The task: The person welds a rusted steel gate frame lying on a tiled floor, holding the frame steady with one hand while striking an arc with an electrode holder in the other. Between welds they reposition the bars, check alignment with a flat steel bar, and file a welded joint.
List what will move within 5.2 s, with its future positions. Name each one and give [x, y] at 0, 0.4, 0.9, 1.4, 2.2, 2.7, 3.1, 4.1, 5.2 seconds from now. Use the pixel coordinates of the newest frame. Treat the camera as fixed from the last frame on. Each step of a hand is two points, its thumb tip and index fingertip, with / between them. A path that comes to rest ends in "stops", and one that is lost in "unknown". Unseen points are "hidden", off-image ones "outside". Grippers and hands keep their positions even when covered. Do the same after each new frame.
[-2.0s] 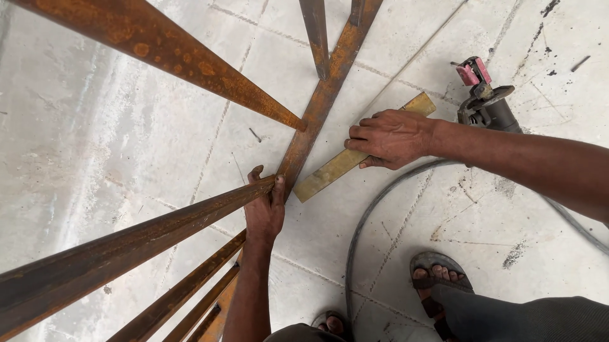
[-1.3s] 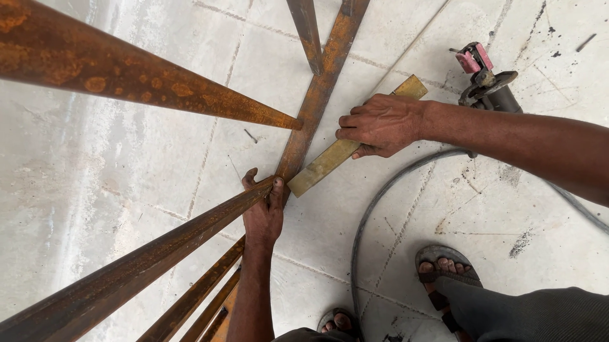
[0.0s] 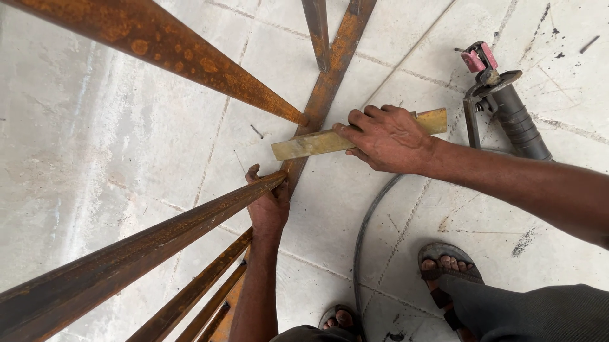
yellowish flat steel bar: [360, 135] [392, 174] [397, 178] stops
electrode holder with pink jaws and cable: [508, 106] [508, 106] [500, 107] [510, 131] [337, 181] [334, 181] [333, 181] [336, 180] [549, 100]
rusty square steel bar: [147, 245] [149, 237] [147, 232] [139, 245] [143, 251] [144, 251] [143, 251] [148, 249] [80, 249]
left hand: [283, 181]/[257, 166] [286, 182]/[261, 163] [268, 197]/[206, 165] [212, 215]/[210, 193] [216, 221]/[218, 193] [219, 221]/[219, 193] [216, 219]/[219, 195] [219, 223]/[224, 194] [245, 242]/[191, 199]
right hand: [352, 156]/[339, 128] [389, 191]/[381, 164] [468, 135]/[526, 79] [486, 154]/[501, 123] [328, 214]/[336, 168] [325, 217]/[333, 170] [326, 217]/[333, 170] [327, 216]/[335, 171] [515, 143]/[546, 78]

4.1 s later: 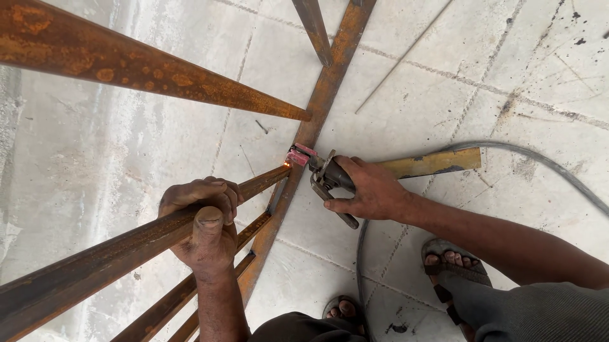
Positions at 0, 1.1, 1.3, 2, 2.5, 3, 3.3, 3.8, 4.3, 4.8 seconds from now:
yellowish flat steel bar: [405, 168] [405, 168] [405, 168] [405, 168] [380, 184] [443, 138] [440, 95] [436, 90] [435, 88] [392, 96]
electrode holder with pink jaws and cable: [338, 174] [565, 89] outside outside outside stops
small dark steel spacer piece: [277, 196] [277, 196] [277, 196] [277, 196] [272, 186] [333, 205] [317, 145] [298, 132] stops
left hand: [210, 218]/[217, 189] [238, 236]/[189, 194] [263, 263]/[243, 244] [364, 295]/[371, 294] [280, 205]/[270, 194] [330, 211]/[324, 208] [311, 163]/[308, 151] [301, 149]/[295, 140] [298, 151]/[293, 142] [299, 148]/[296, 147]
right hand: [329, 209]/[337, 164] [526, 135]/[562, 65] outside [560, 70]/[577, 43] [446, 177]/[424, 153] [534, 98]/[494, 78] [523, 55]/[480, 39] [505, 48]/[463, 50] [487, 71]/[460, 52] [426, 106]/[430, 75]

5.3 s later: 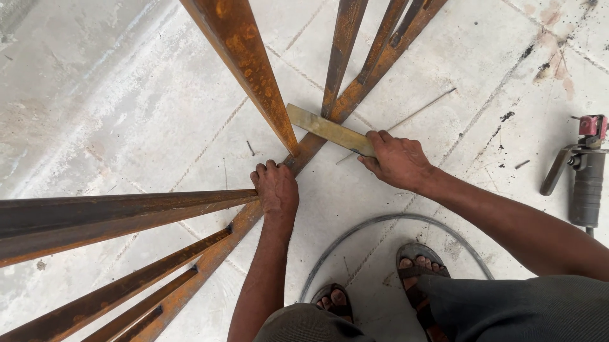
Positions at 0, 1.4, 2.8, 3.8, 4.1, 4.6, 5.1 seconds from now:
yellowish flat steel bar: [348, 139] [367, 206] stops
rusty square steel bar: [249, 66] [211, 105] [274, 73] [283, 77] [260, 75] [270, 80] [265, 84]
left hand: [284, 181]/[282, 181] [286, 191]/[282, 178] [312, 138]/[299, 155] [316, 138]/[307, 151] [320, 137]/[308, 157] stops
right hand: [364, 163]/[373, 141] [315, 179]/[299, 152] [302, 170]/[292, 160] [297, 164]/[289, 152] [299, 167]/[291, 157] [299, 171]/[288, 158] [296, 165]/[288, 151]

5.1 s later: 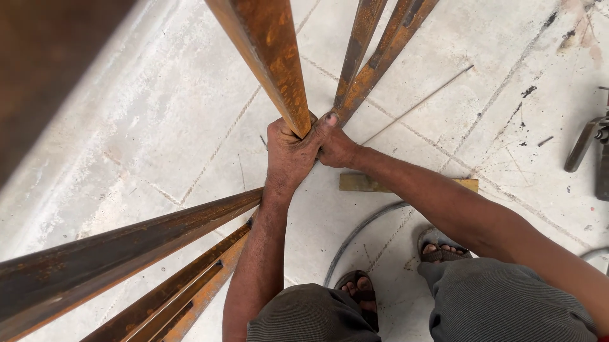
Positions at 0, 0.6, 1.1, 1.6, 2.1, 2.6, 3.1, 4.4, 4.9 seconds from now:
yellowish flat steel bar: [379, 184] [379, 184] [379, 184] [379, 184] [379, 184] [379, 184] [379, 184] [413, 162] [373, 164]
rusty square steel bar: [271, 62] [275, 60] [276, 67] [299, 129] [259, 86] [208, 72] [258, 66] [198, 103] [191, 100]
right hand: [307, 147]/[298, 134] [312, 145]/[300, 134] [307, 144]/[299, 132] [323, 147]/[312, 144] [315, 136]/[301, 128] [338, 148]/[330, 131] [303, 177]/[299, 175] [403, 180]/[413, 158] [367, 185]/[376, 158]

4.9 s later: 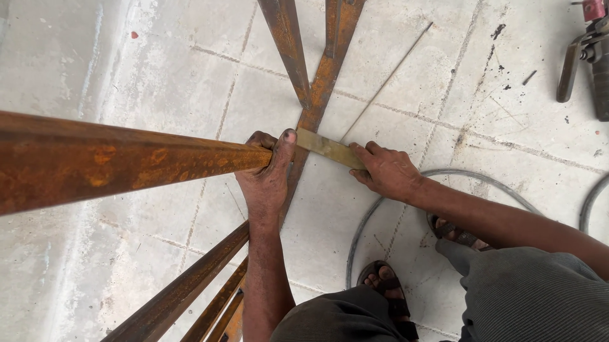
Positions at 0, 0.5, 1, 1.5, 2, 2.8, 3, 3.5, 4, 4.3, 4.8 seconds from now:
yellowish flat steel bar: [348, 157] [390, 163] [410, 149] stops
electrode holder with pink jaws and cable: [599, 57] [599, 57] [599, 57] [599, 57] [584, 59] [343, 147] stops
rusty square steel bar: [138, 160] [142, 175] [150, 186] [210, 178] [162, 201] [183, 208] [184, 209] [185, 207] [181, 208] [182, 209] [187, 208]
left hand: [291, 134]/[280, 159] [293, 136]/[283, 159] [294, 135]/[288, 150] [282, 141]/[274, 154] stops
right hand: [352, 175]/[354, 146] [370, 172]/[363, 150] [320, 152]/[278, 139] [351, 141]/[324, 112] [547, 73]/[602, 59] [329, 175]/[344, 145] stops

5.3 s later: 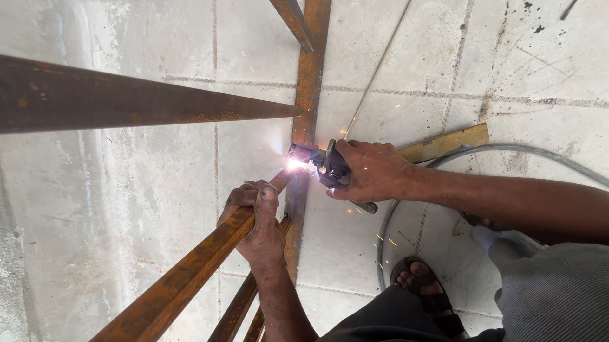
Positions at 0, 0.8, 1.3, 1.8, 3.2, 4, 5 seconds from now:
yellowish flat steel bar: [419, 152] [419, 152] [419, 152] [419, 152] [382, 116] [368, 87] [415, 128]
electrode holder with pink jaws and cable: [338, 165] [485, 60] hidden hidden outside stops
small dark steel spacer piece: [287, 199] [287, 199] [287, 199] [287, 199] [362, 209] [389, 239] [310, 150]
rusty square steel bar: [192, 268] [189, 272] [172, 264] stops
left hand: [270, 187]/[267, 207] [266, 188]/[264, 208] [293, 193]/[266, 189] [459, 289]/[454, 278] [360, 227]/[353, 215] [386, 246]/[389, 244] [330, 166]/[314, 172]
right hand: [334, 196]/[345, 153] [471, 109]/[488, 50] unknown

